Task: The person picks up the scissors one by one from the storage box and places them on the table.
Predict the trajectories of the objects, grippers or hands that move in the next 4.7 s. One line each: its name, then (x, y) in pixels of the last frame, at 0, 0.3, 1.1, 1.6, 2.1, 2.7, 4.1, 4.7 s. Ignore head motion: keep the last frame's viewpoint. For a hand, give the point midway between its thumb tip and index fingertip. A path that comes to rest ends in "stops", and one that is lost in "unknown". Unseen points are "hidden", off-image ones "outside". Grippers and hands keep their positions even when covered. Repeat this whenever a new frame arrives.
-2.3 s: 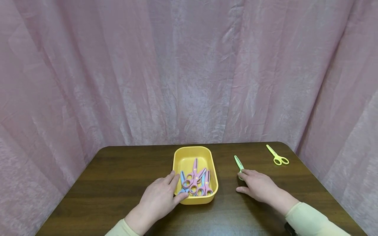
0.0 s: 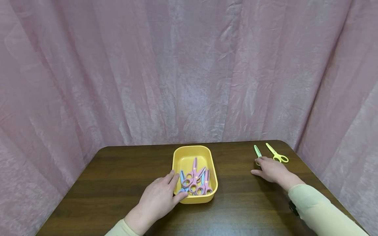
right hand: (252, 166) (253, 166) (254, 166) (255, 166) (256, 165) (256, 165) (231, 161) (215, 166)

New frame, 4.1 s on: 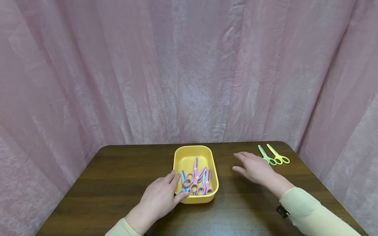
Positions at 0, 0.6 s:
right hand: (232, 161) (216, 166)

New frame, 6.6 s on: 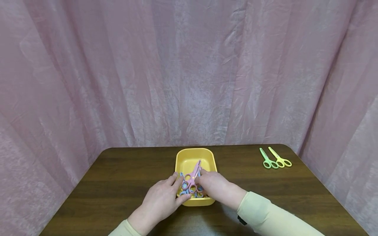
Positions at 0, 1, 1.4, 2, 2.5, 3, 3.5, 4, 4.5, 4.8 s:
pink scissors: hidden (202, 172) (201, 171) (199, 172) (198, 171) (200, 168) (206, 163) (217, 160) (227, 162) (232, 166)
right hand: (199, 189) (200, 189) (198, 191) (197, 190) (199, 186) (199, 181) (204, 175) (214, 172) (224, 174) (228, 177)

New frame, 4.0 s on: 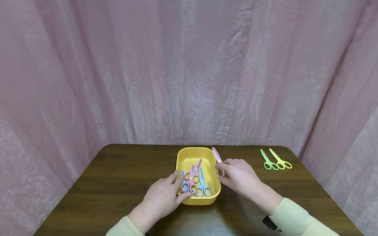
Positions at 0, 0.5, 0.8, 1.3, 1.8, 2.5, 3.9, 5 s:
pink scissors: (219, 161) (228, 162) (233, 167) (236, 175) (238, 179) (238, 178) (238, 178) (240, 172)
right hand: (215, 172) (225, 174) (229, 178) (234, 185) (235, 190) (235, 190) (236, 194) (238, 184)

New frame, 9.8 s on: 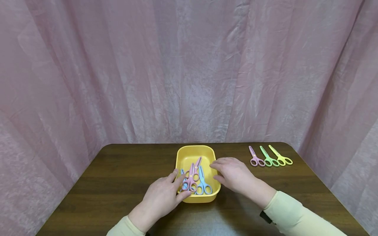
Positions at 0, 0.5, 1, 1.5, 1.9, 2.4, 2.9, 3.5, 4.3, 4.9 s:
blue scissors: (203, 183) (203, 183) (203, 183) (203, 183) (203, 183) (203, 183) (201, 184) (201, 172) stops
right hand: (211, 171) (205, 176) (202, 183) (201, 189) stops

